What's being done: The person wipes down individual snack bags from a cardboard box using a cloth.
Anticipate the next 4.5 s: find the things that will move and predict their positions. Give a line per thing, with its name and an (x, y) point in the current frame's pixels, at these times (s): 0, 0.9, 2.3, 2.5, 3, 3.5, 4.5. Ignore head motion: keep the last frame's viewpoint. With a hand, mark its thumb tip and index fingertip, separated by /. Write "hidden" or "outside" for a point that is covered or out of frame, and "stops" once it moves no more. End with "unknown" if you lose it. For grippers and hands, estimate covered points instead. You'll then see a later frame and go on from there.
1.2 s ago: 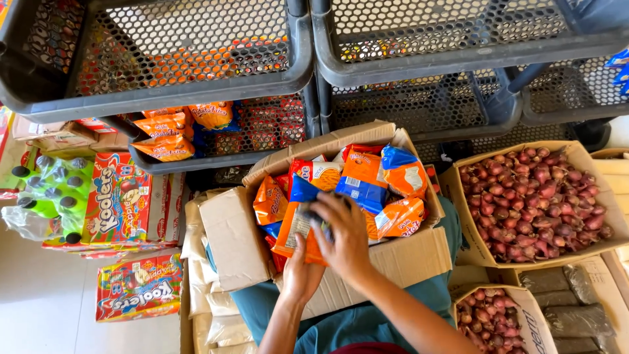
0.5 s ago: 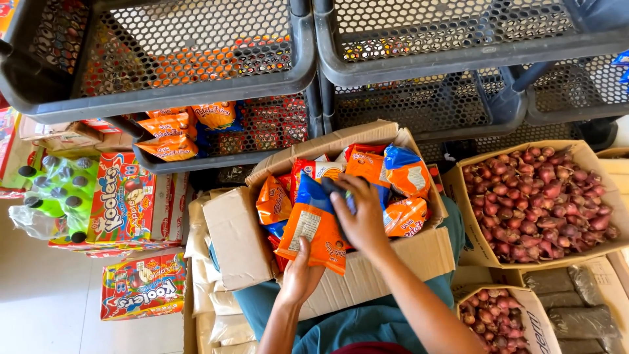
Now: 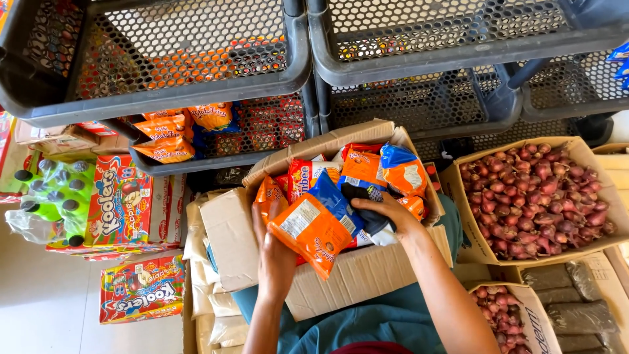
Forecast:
orange and blue Potato Fries snack bag: (316, 224) (322, 223) (321, 243) (323, 243) (310, 232) (307, 233) (332, 251)
dark cloth: (372, 211) (391, 200) (362, 238) (371, 237) (403, 222) (387, 225) (363, 243)
left hand: (268, 233)/(261, 205) (317, 238)/(315, 215) (308, 228)/(310, 222) (307, 226)/(309, 223) (277, 215)/(285, 219) (270, 221)/(280, 221) (315, 227)/(305, 206)
right hand: (357, 202)/(353, 193) (386, 192)/(382, 180) (356, 233)/(357, 218) (364, 231)/(368, 213) (410, 211)/(398, 207) (388, 206)/(378, 201) (355, 229)/(358, 212)

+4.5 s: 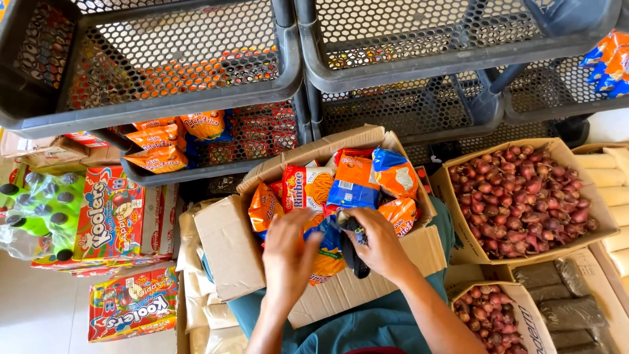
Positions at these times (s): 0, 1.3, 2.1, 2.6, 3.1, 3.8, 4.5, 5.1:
orange and blue Potato Fries snack bag: (322, 253) (320, 244) (334, 254) (303, 198) (303, 200) (310, 233) (315, 229) (303, 225)
dark cloth: (353, 244) (365, 234) (362, 221) (308, 218) (302, 226) (346, 214) (351, 209) (363, 200)
left hand: (305, 230)/(294, 209) (296, 227)/(300, 228) (319, 243)/(315, 248) (283, 220)/(299, 206) (280, 231)/(291, 215) (286, 232)/(283, 208) (268, 231)/(289, 215) (250, 235)/(271, 217)
right hand: (345, 230)/(347, 213) (361, 231)/(357, 209) (360, 218)/(357, 205) (302, 228)/(308, 198) (301, 221)/(306, 198) (336, 199)/(342, 191) (340, 193)/(347, 189) (360, 182)/(365, 181)

